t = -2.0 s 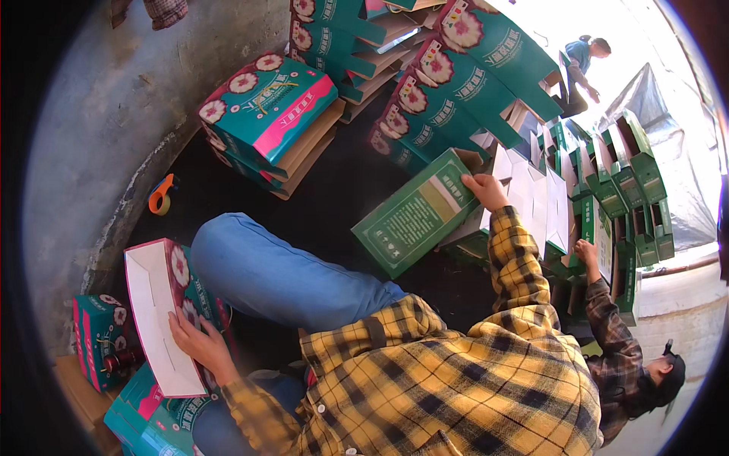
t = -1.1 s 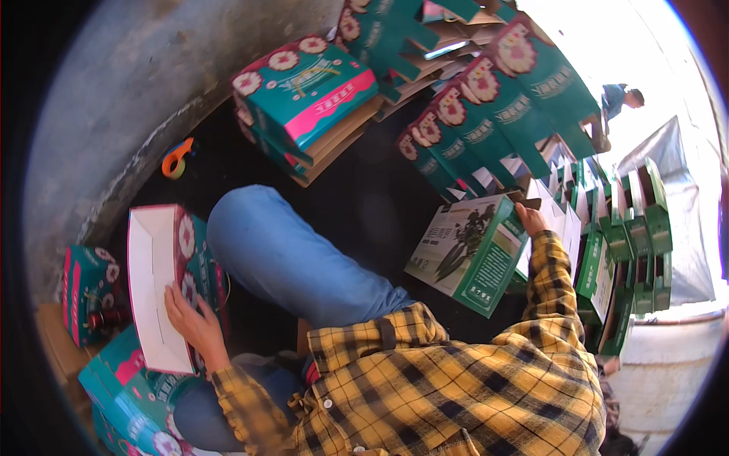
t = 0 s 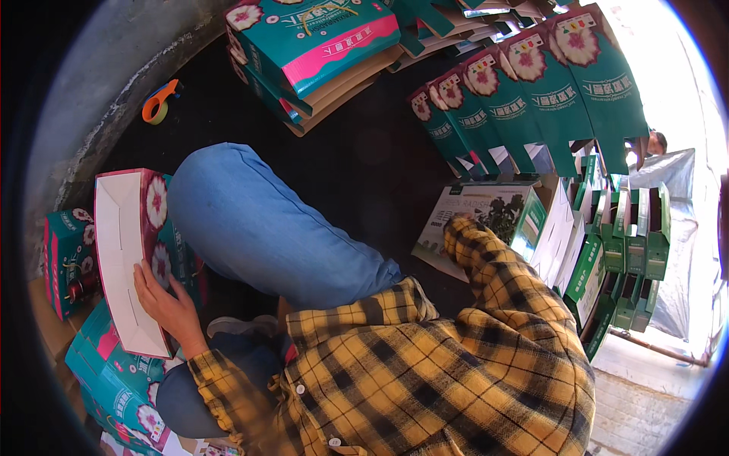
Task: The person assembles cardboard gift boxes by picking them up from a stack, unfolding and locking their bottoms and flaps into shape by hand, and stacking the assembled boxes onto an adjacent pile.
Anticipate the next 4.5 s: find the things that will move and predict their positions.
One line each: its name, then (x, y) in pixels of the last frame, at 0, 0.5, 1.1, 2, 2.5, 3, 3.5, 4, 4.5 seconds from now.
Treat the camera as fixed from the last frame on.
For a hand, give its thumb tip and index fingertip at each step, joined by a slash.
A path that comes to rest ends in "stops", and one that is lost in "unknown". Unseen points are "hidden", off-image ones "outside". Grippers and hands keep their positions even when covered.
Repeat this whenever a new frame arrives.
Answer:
green cardboard gift box: (484, 222) (492, 233) (492, 235) hidden hidden hidden hidden hidden hidden
teal and pink gift box: (142, 256) (148, 247) (145, 256) (143, 265) (178, 264) (120, 261) (169, 251) (157, 257) (161, 247)
left hand: (165, 274)/(143, 257) (167, 270)/(144, 252) (156, 292)/(128, 282) (131, 353)/(136, 342) (146, 326)/(157, 307) (130, 359)/(122, 336) (142, 332)/(147, 310) (144, 316)/(144, 310) (150, 315)/(148, 309)
right hand: (450, 236)/(455, 228) (455, 243)/(457, 232) (448, 231)/(450, 222) (129, 150)/(132, 140) (142, 164)/(169, 171) (136, 130)/(143, 150) (150, 142)/(173, 157) (146, 191)/(159, 179) (128, 159)/(168, 151)

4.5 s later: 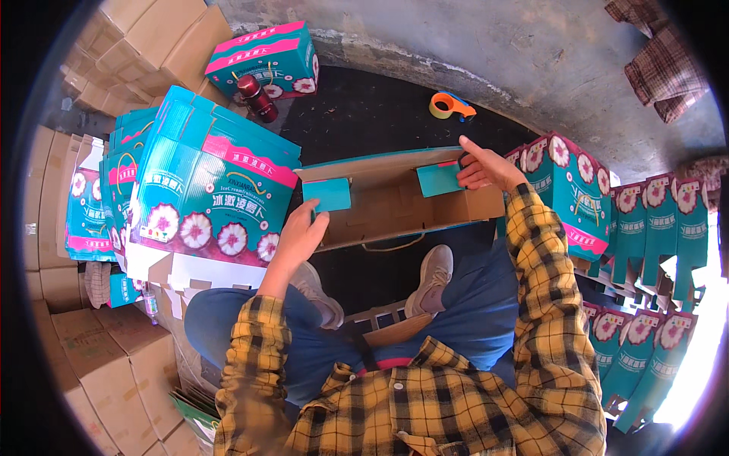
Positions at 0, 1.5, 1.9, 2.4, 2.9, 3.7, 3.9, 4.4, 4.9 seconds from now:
teal and pink gift box: (399, 199) (382, 202) (379, 201) (385, 161) (571, 190) (574, 193) (592, 193) stops
left hand: (325, 210)/(315, 199) (334, 225)/(313, 196) (326, 210)/(318, 208) (340, 180)/(328, 163) (588, 217)/(597, 172) (555, 228)/(565, 197) (587, 219)/(601, 196) (312, 248)/(298, 215) (150, 227)/(126, 216)
right hand: (462, 137)/(461, 161) (460, 190)/(460, 196) (455, 201)/(467, 184) (482, 161)/(491, 145) (634, 254)/(643, 243) (604, 252)/(605, 249) (588, 280)/(593, 276) (561, 259)/(561, 240) (505, 222)/(501, 211)

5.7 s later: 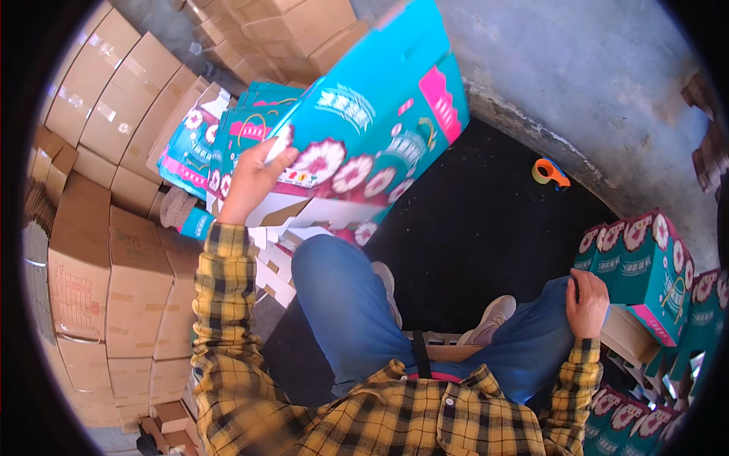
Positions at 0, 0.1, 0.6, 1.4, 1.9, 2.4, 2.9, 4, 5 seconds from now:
teal and pink gift box: (362, 131) (385, 102) (520, 181) (537, 261) (529, 237) (500, 234) (497, 238) (466, 231) (455, 227)
left hand: (296, 150)/(296, 144) (297, 126)/(300, 123) (426, 215)/(433, 213) (496, 325)/(503, 266) (515, 268)/(519, 236) (440, 289)/(467, 259) (463, 321)/(476, 281) (437, 299)/(453, 280) (444, 273)/(440, 245)
right hand: (574, 278)/(577, 269) (573, 281)/(577, 273) (589, 243)/(583, 228) (566, 256)/(560, 242) (560, 245)/(551, 238) (563, 196)/(556, 195) (560, 195)/(554, 198) (588, 189)/(562, 187) (505, 249)/(503, 221)

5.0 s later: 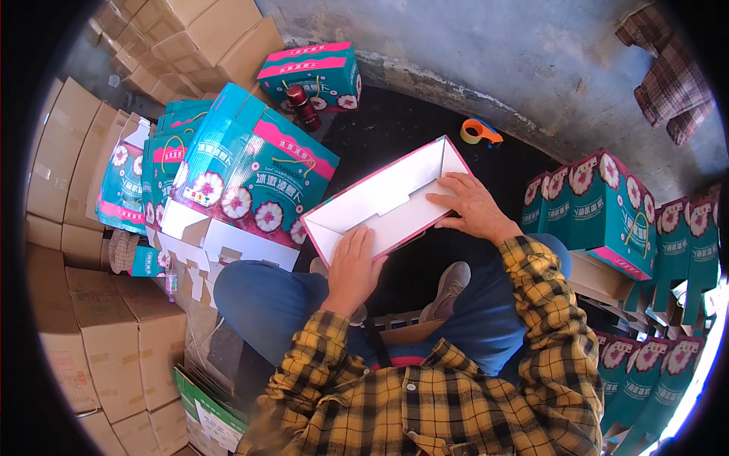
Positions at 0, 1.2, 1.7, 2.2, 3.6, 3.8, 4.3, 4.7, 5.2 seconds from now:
teal and pink gift box: (390, 205) (425, 172) (422, 205) (423, 218) (423, 222) (427, 223) (421, 225) (422, 222) (417, 220)
left hand: (383, 256)/(372, 228) (314, 208)/(328, 195) (333, 220)/(348, 214) (376, 239)/(359, 220) (378, 240)/(350, 209) (379, 245)/(348, 215) (375, 246)/(347, 215) (370, 241)/(353, 216) (371, 229)/(360, 228)
right hand: (441, 219)/(434, 191) (510, 176)/(496, 171) (498, 179)/(484, 179) (471, 197)/(477, 199) (460, 215)/(452, 179) (466, 216)/(459, 179) (477, 241)/(478, 224) (481, 240)/(484, 210) (476, 211)/(483, 207)

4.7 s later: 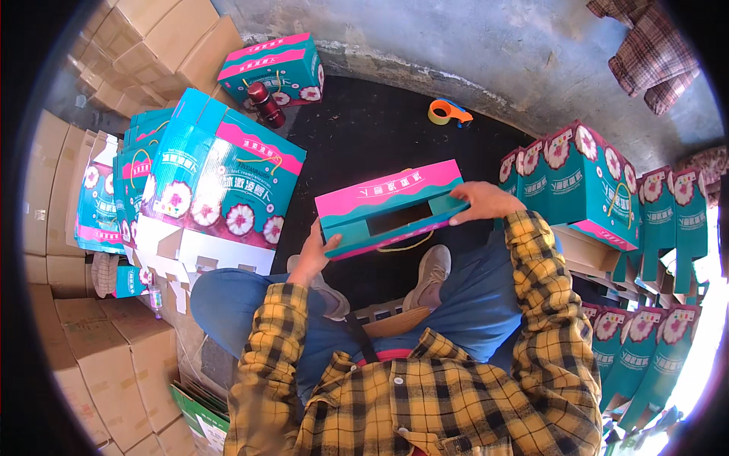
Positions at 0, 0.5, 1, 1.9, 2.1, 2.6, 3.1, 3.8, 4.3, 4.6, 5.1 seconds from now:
teal and pink gift box: (393, 209) (388, 207) (520, 135) (625, 185) (630, 188) (625, 185) stops
teal and pink gift box: (224, 182) (224, 182) (224, 182) (224, 182) (224, 182) (224, 182) (224, 182) (217, 181) (242, 163) (272, 124) (376, 96)
left hand: (341, 234)/(321, 210) (340, 222)/(329, 222) (432, 203)/(415, 175) (598, 235)/(600, 194) (598, 232)/(600, 195) (518, 288)/(533, 249) (266, 200)/(259, 181) (164, 205)/(149, 196) (198, 185)/(196, 183) (223, 153)/(220, 154) (285, 170)/(284, 159)
right hand: (456, 221)/(456, 190) (447, 192)/(455, 187) (586, 225)/(610, 202) (645, 269)/(648, 263) (647, 264)/(648, 257) (556, 284)/(550, 280) (556, 257)/(551, 237) (461, 242)/(473, 231) (458, 241)/(467, 232) (461, 240)/(469, 232) (509, 166)/(484, 156)

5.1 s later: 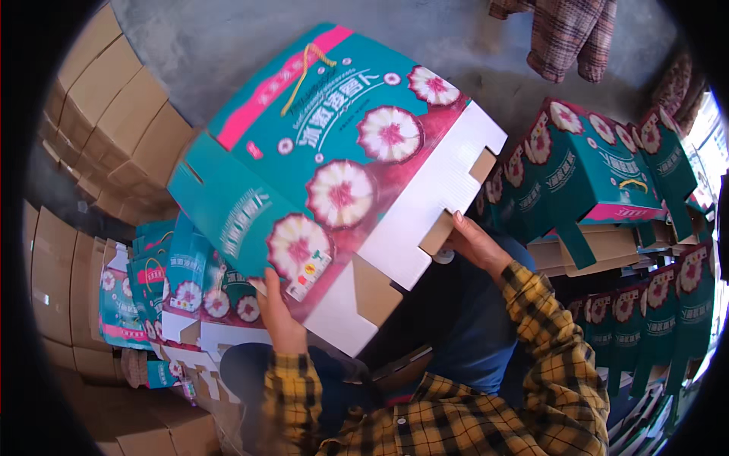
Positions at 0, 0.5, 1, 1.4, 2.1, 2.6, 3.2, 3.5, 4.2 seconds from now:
teal and pink gift box: (336, 182) (418, 259) (414, 243) (407, 237) (411, 253) (410, 263) (411, 255) (409, 254) (359, 263)
left hand: (269, 268)/(268, 258) (373, 334)/(359, 321) (430, 297)/(405, 255) (390, 265)/(383, 231) (372, 337)/(382, 298) (400, 337)/(398, 302) (415, 321)/(412, 299) (445, 321)/(429, 298) (323, 302)/(311, 287)
right hand: (451, 211)/(433, 208) (432, 232)/(425, 230) (432, 235)/(422, 231) (424, 234)/(422, 231) (445, 216)/(446, 209) (444, 217)/(446, 212) (443, 221)/(444, 218) (443, 219)/(444, 218) (410, 228)/(407, 231)

